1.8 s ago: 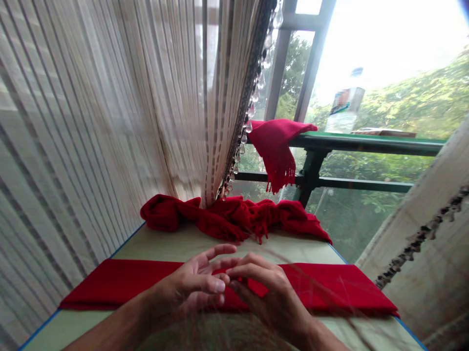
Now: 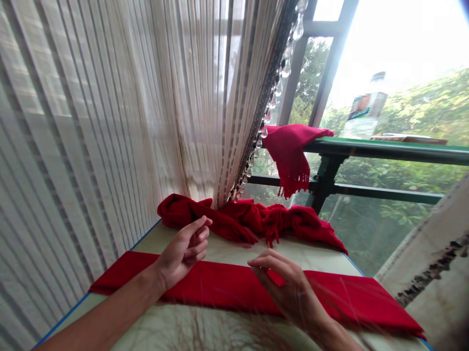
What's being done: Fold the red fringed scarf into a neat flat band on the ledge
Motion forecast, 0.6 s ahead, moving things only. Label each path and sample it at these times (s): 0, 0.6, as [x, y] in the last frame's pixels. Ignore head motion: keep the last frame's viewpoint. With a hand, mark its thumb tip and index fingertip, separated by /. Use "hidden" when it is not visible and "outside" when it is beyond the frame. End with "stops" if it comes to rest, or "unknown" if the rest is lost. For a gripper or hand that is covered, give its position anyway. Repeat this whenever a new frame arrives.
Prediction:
left hand: [208, 219]/[211, 225] [217, 227]/[207, 248]

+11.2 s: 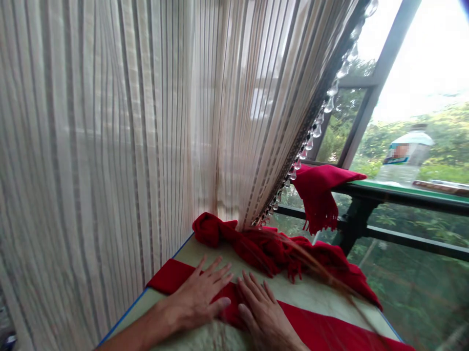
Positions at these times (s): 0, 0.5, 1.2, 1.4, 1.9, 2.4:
red scarf folded into a band: [236, 303] [234, 300] [245, 303] [245, 303] [255, 309] [263, 308]
left hand: [229, 303]/[236, 276] [179, 271]/[187, 257] [265, 270]/[266, 271] [257, 293]/[266, 275] [254, 318]/[264, 284] unknown
right hand: [238, 308]/[237, 281] [236, 313]/[239, 284] [235, 317]/[235, 283] [245, 313]/[249, 281] [257, 323]/[260, 279] [275, 291]/[275, 263]

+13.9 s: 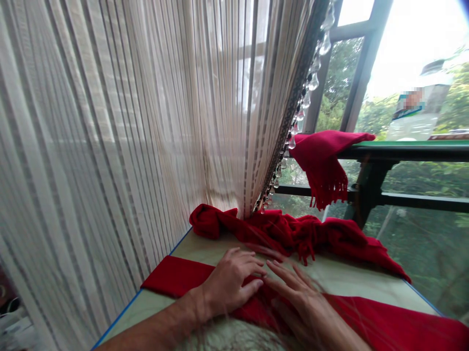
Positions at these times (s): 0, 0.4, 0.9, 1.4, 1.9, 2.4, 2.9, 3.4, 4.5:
left hand: [263, 288]/[270, 277] [260, 286]/[263, 284] [256, 280]/[261, 280] [251, 277]/[266, 262] [250, 276]/[266, 266] [251, 295]/[260, 299] [258, 320]/[261, 304] [257, 321]/[274, 292] [256, 284]/[264, 285]
right hand: [275, 303]/[259, 280] [276, 304]/[261, 287] [286, 295]/[267, 285] [288, 298]/[266, 286] [286, 302]/[268, 295] [271, 317]/[266, 305] [270, 324]/[267, 305] [270, 327]/[274, 304] [271, 327]/[276, 306]

